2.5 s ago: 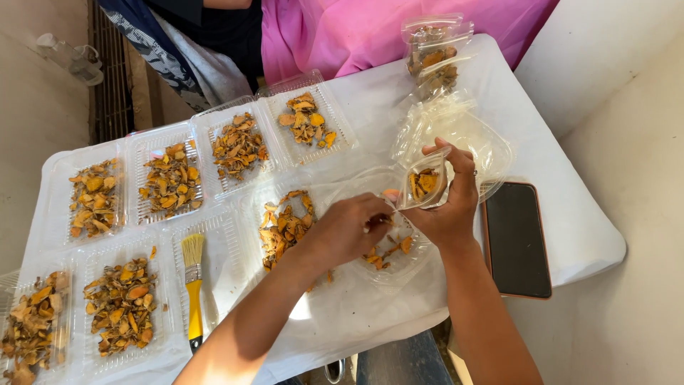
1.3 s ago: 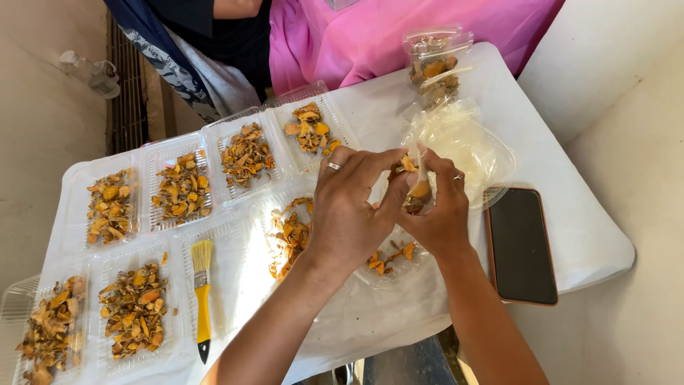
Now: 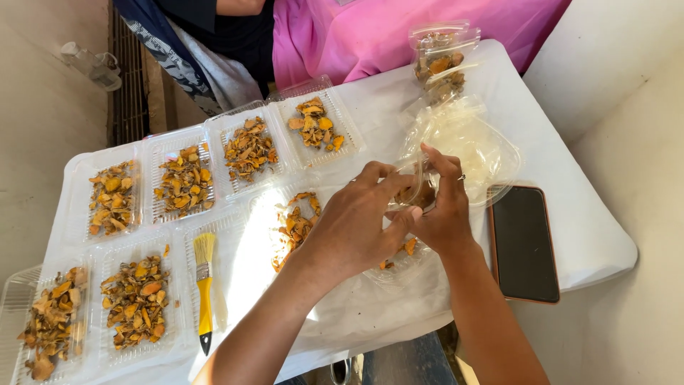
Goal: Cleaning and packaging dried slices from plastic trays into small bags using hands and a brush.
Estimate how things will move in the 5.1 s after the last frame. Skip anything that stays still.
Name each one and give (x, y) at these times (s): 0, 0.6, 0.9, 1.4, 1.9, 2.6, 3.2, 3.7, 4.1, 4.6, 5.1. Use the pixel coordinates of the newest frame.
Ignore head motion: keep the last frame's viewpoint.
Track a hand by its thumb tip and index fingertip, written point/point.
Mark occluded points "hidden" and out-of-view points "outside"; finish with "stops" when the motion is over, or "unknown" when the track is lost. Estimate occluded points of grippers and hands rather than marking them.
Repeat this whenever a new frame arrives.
small clear zip bag of dried slices: (418, 185) (422, 188) (434, 183) (428, 186) (427, 188) (447, 185) (440, 185) (438, 187) (436, 186) (429, 193) (447, 180)
left hand: (414, 216)/(421, 187) (381, 188)/(388, 174) (373, 234)/(369, 222) (372, 241)/(372, 247) (378, 248)/(378, 257) (406, 247)/(399, 211) (407, 242)/(400, 221) (401, 235)/(399, 233) (376, 210)/(382, 203) (397, 186)/(396, 175) (373, 208)/(377, 196)
right hand: (395, 202)/(427, 150) (389, 207)/(442, 147) (393, 189)/(457, 143) (390, 191)/(449, 147) (388, 193)/(448, 149) (403, 193)/(474, 152) (398, 196)/(467, 152) (398, 196)/(466, 153) (399, 195)/(461, 153) (403, 184)/(438, 154) (407, 187)/(471, 142)

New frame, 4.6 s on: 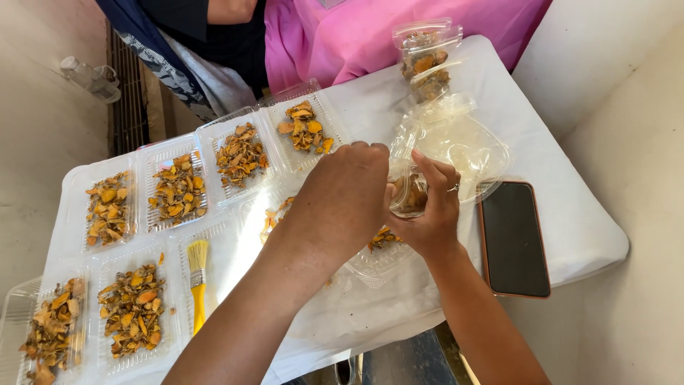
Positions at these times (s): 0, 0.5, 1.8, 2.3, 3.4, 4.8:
small clear zip bag of dried slices: (409, 192) (426, 178) (412, 182) (411, 184) (413, 181) (404, 188)
pinch of dried orange slices: (384, 238) (384, 238) (384, 238) (384, 238) (395, 231) (367, 171)
left hand: (375, 187)/(374, 176) (356, 210)/(361, 197) (341, 219)/(343, 209) (362, 241)/(372, 234) (381, 241)/(398, 225) (373, 176)/(386, 157)
right hand: (385, 184)/(415, 154) (387, 187)/(447, 140) (376, 194)/(435, 145) (375, 193)/(434, 146) (378, 191)/(437, 144) (374, 195)/(421, 149)

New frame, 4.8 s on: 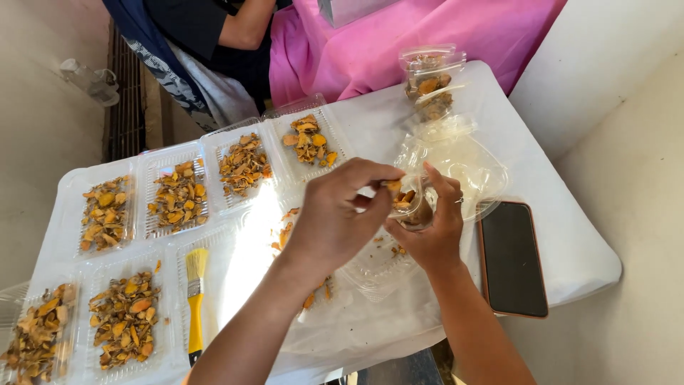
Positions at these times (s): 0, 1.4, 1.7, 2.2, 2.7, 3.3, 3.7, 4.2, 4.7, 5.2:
small clear zip bag of dried slices: (411, 203) (435, 194) (430, 196) (429, 196) (429, 196) (427, 197) (425, 197) (409, 203) (417, 200) (429, 194)
left hand: (386, 190)/(400, 173) (368, 249)/(370, 243) (388, 256)/(393, 252) (400, 248)/(393, 239) (381, 259)/(392, 248) (383, 256)/(391, 251) (387, 253)/(392, 248) (383, 189)/(389, 184) (377, 171)/(382, 171) (382, 243)/(388, 243)
right hand: (381, 209)/(429, 166) (398, 207)/(460, 167) (396, 207)/(457, 166) (396, 207)/(456, 166) (394, 207)/(455, 166) (393, 207)/(452, 165) (391, 207)/(450, 165) (381, 212)/(430, 168) (387, 212)/(440, 167) (395, 204)/(455, 164)

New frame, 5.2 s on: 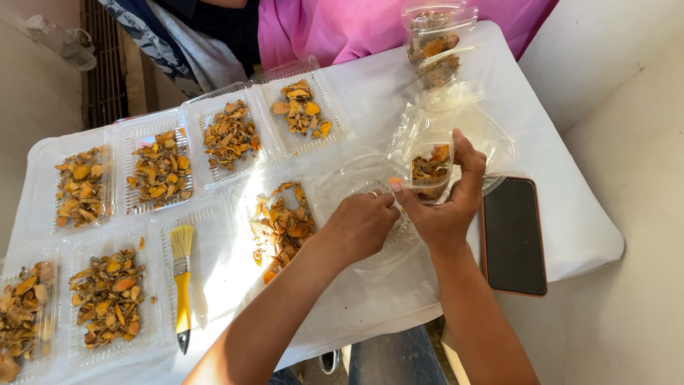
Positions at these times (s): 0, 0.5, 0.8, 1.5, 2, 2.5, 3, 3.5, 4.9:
small clear zip bag of dried slices: (431, 170) (414, 176) (385, 211) (282, 339) (273, 349) (392, 287) (402, 279) (376, 307) (347, 384)
rounded clear plastic container: (367, 206) (367, 206) (367, 206) (352, 236) (353, 205) stops
left hand: (377, 221)/(384, 221) (380, 170)/(381, 170) (371, 210)/(364, 193) (260, 346)/(262, 330) (252, 356)/(257, 336) (375, 310)/(375, 288) (341, 328)/(334, 295) (368, 306)/(368, 290) (323, 358)/(326, 352)
right hand: (393, 181)/(461, 137) (380, 184)/(441, 141) (362, 210)/(411, 165) (388, 289)/(389, 267) (367, 247)/(365, 237) (417, 284)/(400, 254) (459, 270)/(446, 253) (408, 282)/(396, 261) (381, 335)/(367, 320)

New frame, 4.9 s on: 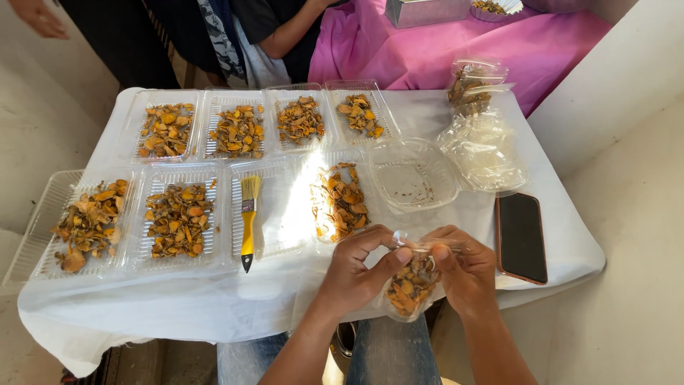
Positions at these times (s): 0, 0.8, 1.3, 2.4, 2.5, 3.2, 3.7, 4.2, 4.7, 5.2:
small clear zip bag of dried slices: (411, 282) (404, 290) (398, 294) (397, 270) (396, 273) (395, 287) (393, 298) (390, 303) (328, 319) (371, 289)
clear ribbed tray of dried slices: (178, 219) (178, 219) (178, 219) (178, 219) (178, 219) (178, 227) (182, 216) (212, 212) (259, 210) (279, 210)
clear lidded tray of larger dried slices: (91, 225) (91, 225) (91, 225) (91, 225) (91, 225) (75, 261) (89, 251) (126, 244) (178, 231) (195, 226)
left hand: (405, 249)/(401, 253) (397, 264)/(394, 267) (388, 261)/(385, 270) (356, 276)/(331, 230) (290, 315)/(246, 265) (179, 292)/(196, 267) (185, 269)/(194, 258) (202, 270)/(209, 259) (249, 270)/(249, 263) (357, 291)/(345, 276)
right hand: (441, 251)/(427, 244) (428, 268)/(433, 265) (440, 275)/(445, 279) (413, 248)/(410, 240) (413, 250)/(412, 242) (414, 267)/(406, 266) (415, 277)/(408, 279) (410, 283)/(405, 285) (336, 304)/(328, 312) (389, 275)/(385, 276)

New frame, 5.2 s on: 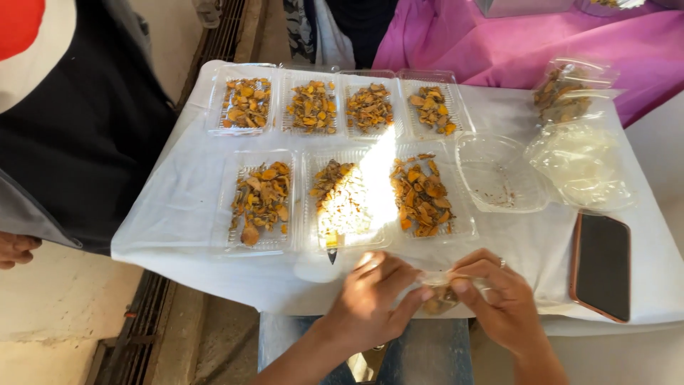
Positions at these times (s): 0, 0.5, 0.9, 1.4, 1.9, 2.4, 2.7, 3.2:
small clear zip bag of dried slices: (438, 294) (500, 294) (483, 303) (469, 326) (456, 316) (488, 339) (483, 335) (473, 328)
left hand: (429, 294)/(414, 276) (503, 278)/(500, 280) (493, 283)/(483, 282) (482, 300)/(470, 303) (453, 278)/(451, 283) (489, 307)/(477, 309) (481, 303)/(480, 303) (453, 299)/(454, 289)
right hand: (458, 283)/(451, 283) (506, 285)/(500, 284) (506, 286)/(500, 289) (491, 314)/(508, 318) (493, 300)/(504, 309) (493, 310)/(489, 313) (503, 312)/(513, 322) (515, 318)/(503, 302)

